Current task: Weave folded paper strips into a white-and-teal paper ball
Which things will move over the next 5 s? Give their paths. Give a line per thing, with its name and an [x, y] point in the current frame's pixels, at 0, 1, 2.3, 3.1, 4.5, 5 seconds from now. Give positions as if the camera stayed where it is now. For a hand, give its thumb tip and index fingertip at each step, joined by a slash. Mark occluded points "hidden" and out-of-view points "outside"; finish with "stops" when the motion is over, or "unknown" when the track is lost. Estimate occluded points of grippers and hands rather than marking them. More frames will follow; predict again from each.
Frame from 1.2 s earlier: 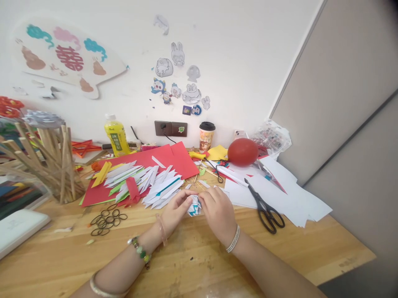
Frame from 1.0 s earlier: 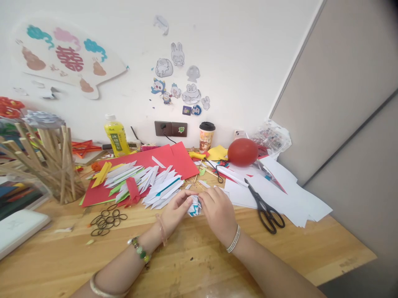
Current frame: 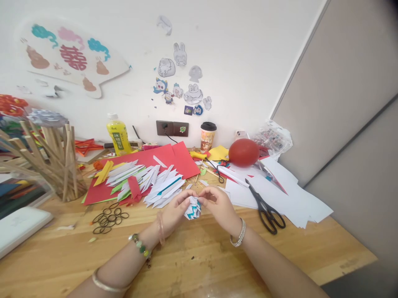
left hand: [191, 199]/[196, 198] [188, 191]/[195, 199] [192, 192]/[192, 200] stops

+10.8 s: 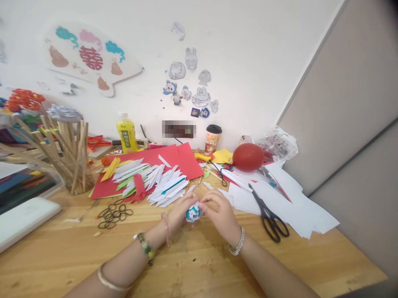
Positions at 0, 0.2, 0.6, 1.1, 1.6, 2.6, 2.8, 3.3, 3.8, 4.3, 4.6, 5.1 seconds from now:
left hand: [199, 198]/[196, 206] [198, 198]/[196, 205] [199, 198]/[196, 205] [197, 194]/[199, 201] stops

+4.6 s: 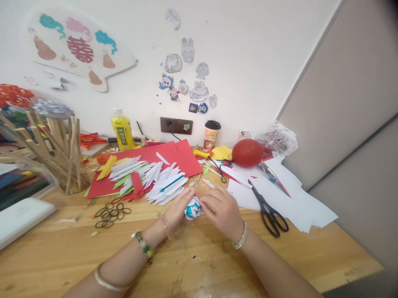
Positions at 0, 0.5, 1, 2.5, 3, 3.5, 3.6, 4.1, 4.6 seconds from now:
white-and-teal paper ball: [193, 209] [193, 208] [193, 209] [195, 201] [195, 204] stops
right hand: [203, 202]/[199, 205] [203, 203]/[198, 205] [203, 201]/[200, 204] [210, 192]/[206, 196] [201, 200]/[202, 201] [205, 197]/[202, 198] [206, 198]/[201, 198] [206, 199]/[202, 198] [205, 199]/[200, 200]

